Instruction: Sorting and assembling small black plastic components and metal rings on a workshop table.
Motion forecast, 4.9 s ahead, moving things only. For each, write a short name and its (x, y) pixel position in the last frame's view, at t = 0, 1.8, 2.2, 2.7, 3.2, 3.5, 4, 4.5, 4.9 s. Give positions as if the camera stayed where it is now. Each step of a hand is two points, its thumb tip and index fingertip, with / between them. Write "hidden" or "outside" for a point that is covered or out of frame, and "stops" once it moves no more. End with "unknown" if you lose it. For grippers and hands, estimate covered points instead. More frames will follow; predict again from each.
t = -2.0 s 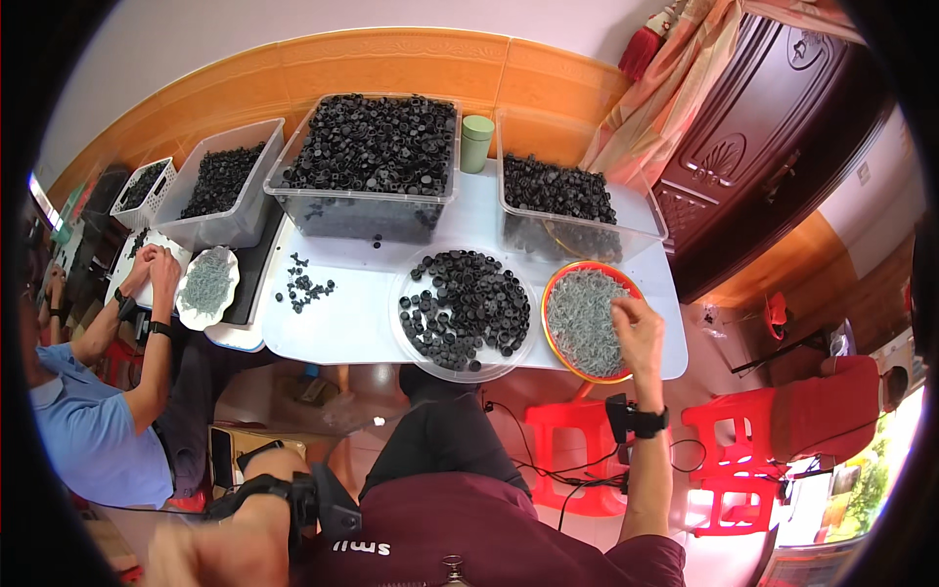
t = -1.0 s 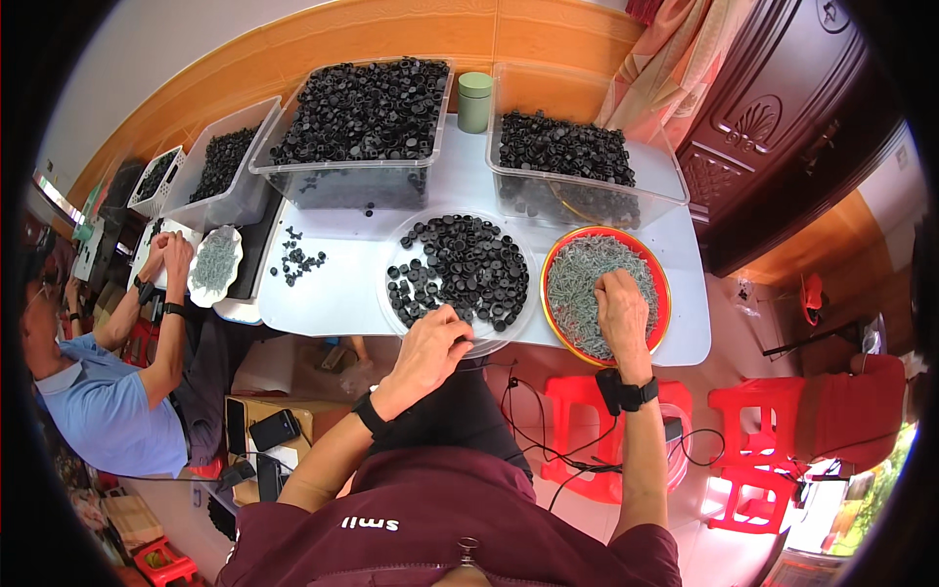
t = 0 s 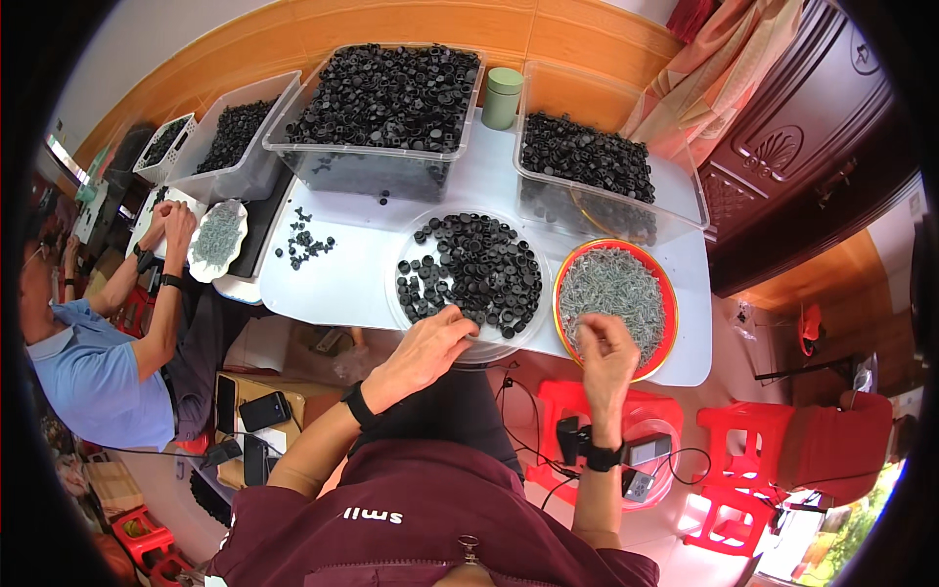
small metal spring pin: (581, 323) hidden (479, 343) (475, 347) (502, 353) (503, 359) (501, 362) (495, 341) (483, 345)
black plastic cap: hidden (473, 339) (476, 340) (473, 340) (439, 316) hidden hidden hidden hidden
left hand: (466, 345)/(476, 333) (461, 335)/(477, 326) (467, 338)/(480, 329) (462, 342)/(474, 329) (439, 322)/(445, 309) (480, 336)/(482, 324) (483, 339)/(493, 332) (476, 345)/(474, 324) (476, 352)/(474, 325)

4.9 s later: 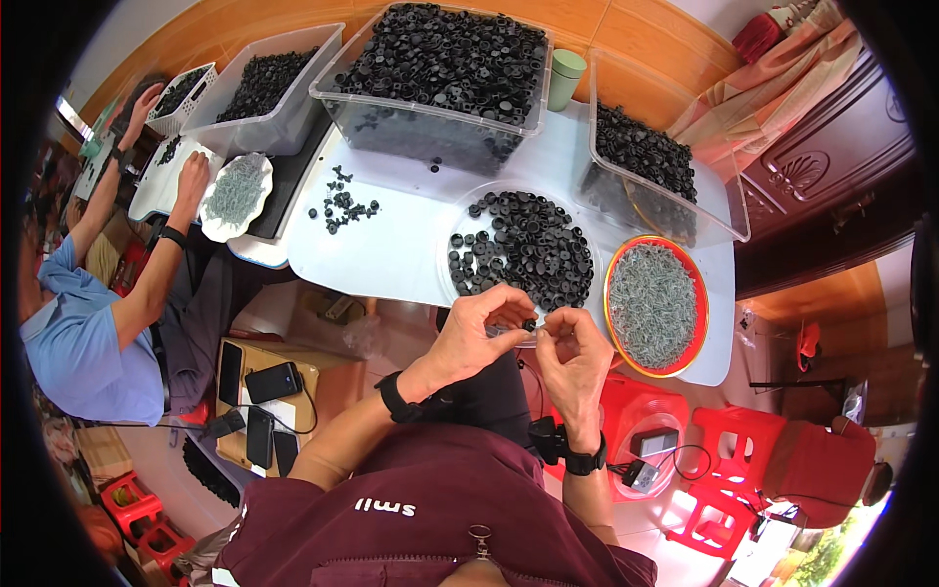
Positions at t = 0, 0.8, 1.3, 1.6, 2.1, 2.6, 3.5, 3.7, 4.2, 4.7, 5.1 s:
small metal spring pin: (538, 330) (523, 344) hidden hidden hidden hidden hidden hidden hidden hidden hidden
small black plastic insert: (528, 324) (520, 344) (547, 335) (549, 337) (536, 335) (520, 335) (514, 336) (519, 340) (519, 345) stops
round black plastic cap: hidden hidden hidden (485, 283) (501, 314) (507, 326) (513, 334) (516, 337) (517, 343) stops
left hand: (530, 337)/(531, 308) (526, 354)/(519, 331) (485, 302)/(485, 283) (488, 292)/(490, 274) (487, 308)/(508, 301) (494, 322)/(513, 318) (501, 333)/(517, 321) (503, 336)/(520, 324) (504, 343)/(520, 328) (506, 353)/(523, 333) (506, 350)/(521, 333)
right hand: (545, 331)/(552, 321) (527, 348)/(534, 337) (546, 342)/(551, 330) (544, 345)/(552, 329) (529, 344)/(537, 319) (520, 342)/(533, 326) (518, 346)/(528, 336) (518, 350)/(529, 339) (518, 357)/(529, 346) (518, 361)/(532, 354) (520, 361)/(533, 355)

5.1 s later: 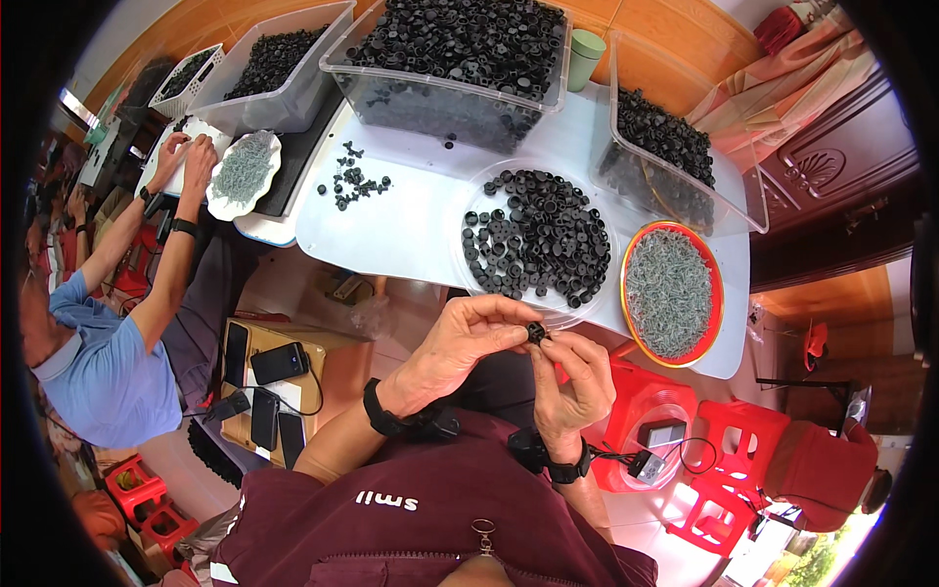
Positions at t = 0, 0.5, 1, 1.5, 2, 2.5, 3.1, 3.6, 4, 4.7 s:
small black plastic insert: hidden hidden hidden hidden hidden hidden hidden hidden (535, 293) (529, 321)
left hand: (521, 333)/(537, 315) (520, 330)/(534, 319) (515, 332)/(528, 319) (519, 332)/(532, 319) (517, 332)/(529, 322) (514, 331)/(534, 324) (524, 336)/(531, 321) (498, 309)/(507, 293) unknown
right hand: (535, 345)/(549, 339) (534, 344)/(541, 339) (530, 347)/(534, 339) (529, 344)/(538, 335) (528, 340)/(537, 331) (523, 340)/(535, 333) (525, 336)/(536, 327) (679, 208)/(684, 194) (540, 298)/(547, 289) (551, 327)/(560, 315)

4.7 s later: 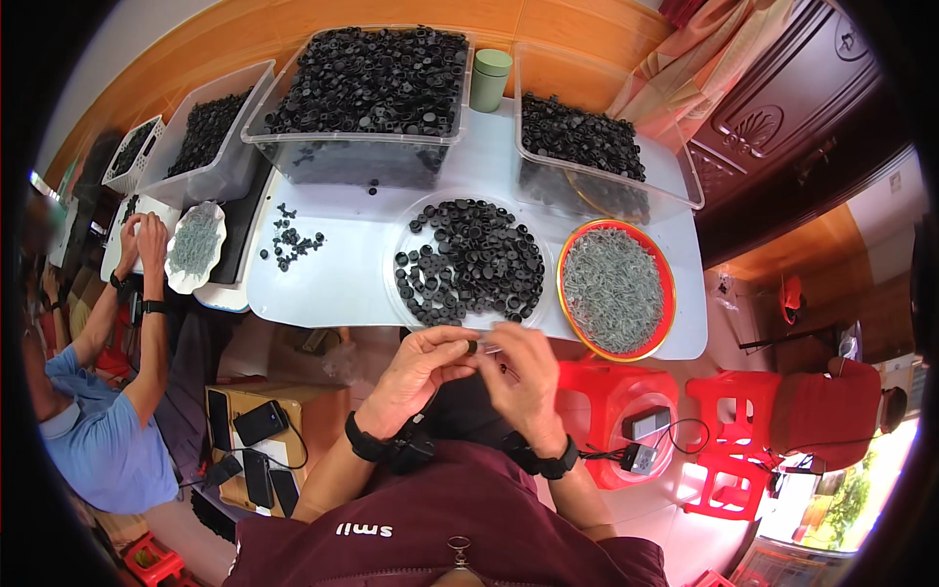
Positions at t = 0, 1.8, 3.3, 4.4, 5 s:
small black plastic insert: (472, 346) (463, 345) (584, 308) (499, 330) (499, 340)
small metal spring pin: hidden (608, 286) (588, 310) (506, 330) (498, 342)
left hand: (457, 340)/(472, 331) (449, 342)/(462, 336) (583, 303)/(584, 313) (489, 332)/(501, 321) (484, 338)/(494, 331)
right hand: (494, 349)/(498, 336) (610, 289)/(613, 284) (589, 314)/(588, 305) (512, 336)/(515, 330) (497, 347)/(500, 334)

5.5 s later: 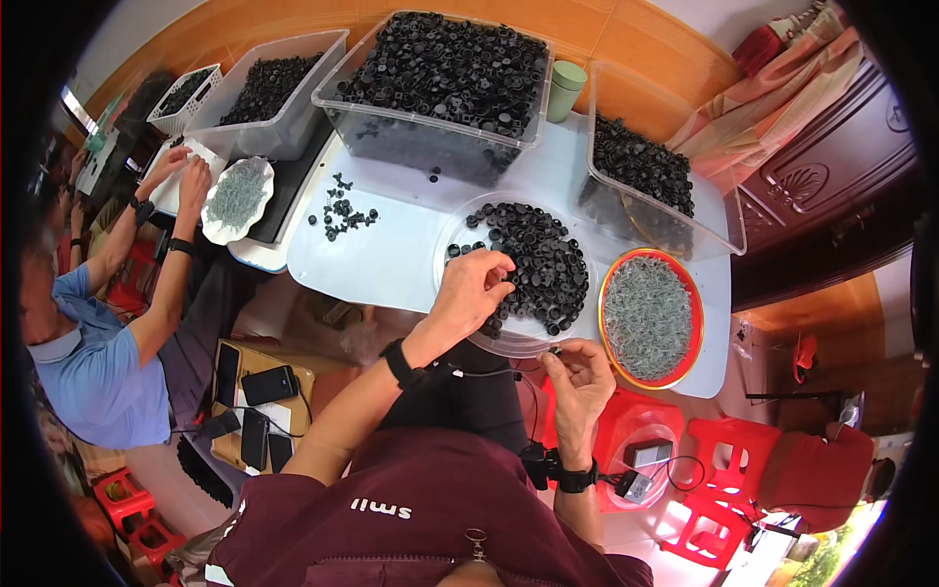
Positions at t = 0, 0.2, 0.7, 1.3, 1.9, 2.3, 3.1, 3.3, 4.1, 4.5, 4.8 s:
small black plastic insert: (555, 351) (547, 361) (545, 358) (530, 331) (515, 330) (516, 332) (520, 343) stops
round black plastic cap: (511, 277) (515, 280) (522, 291) (511, 317) (510, 324) (516, 330) (520, 342) (517, 342) (521, 350) stops
left hand: (510, 285)/(510, 269) (513, 287)/(514, 272) (511, 289)/(521, 280) (495, 308)/(514, 303) (498, 322)/(514, 312) (502, 331)/(515, 317) (505, 345)/(519, 327) (504, 345)/(517, 328) (510, 350)/(526, 335) stops
right hand: (546, 358)/(562, 345) (540, 367)/(553, 354) (537, 369)/(549, 354) (532, 337)/(541, 319) (520, 337)/(524, 321) (519, 340)/(527, 332) (521, 355)/(534, 347) (521, 357)/(532, 348) (521, 363)/(533, 358) stops

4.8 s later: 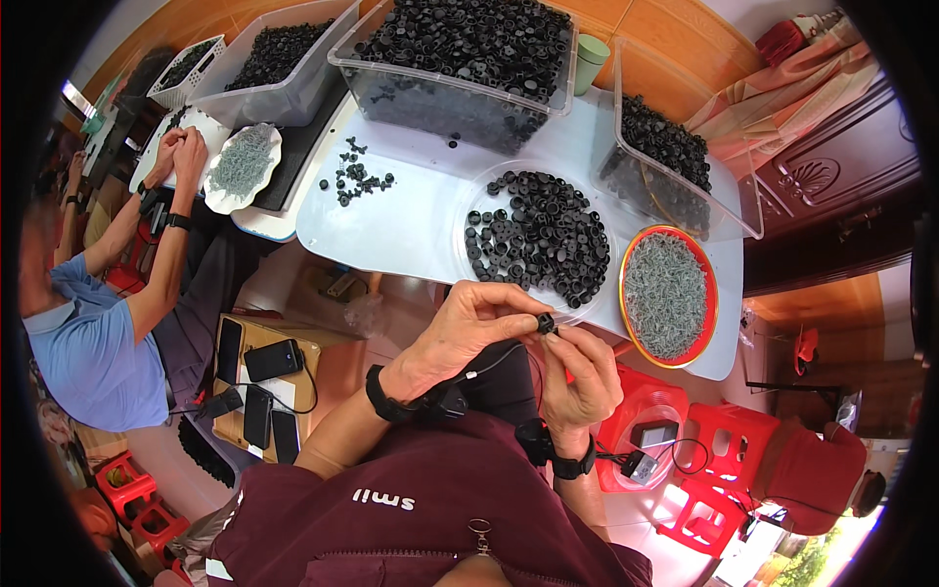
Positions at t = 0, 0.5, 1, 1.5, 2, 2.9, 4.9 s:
left hand: (534, 322)/(549, 310) (531, 319)/(545, 308) (533, 323)/(547, 315) (527, 326)/(549, 319) (522, 320)/(544, 315) (490, 297)/(505, 285) (491, 275)/(505, 267)
right hand: (546, 338)/(554, 334) (547, 337)/(550, 330) (540, 335)/(552, 324) (533, 336)/(546, 322) (532, 328)/(548, 322) (652, 215)/(657, 202) (541, 271)/(544, 255)

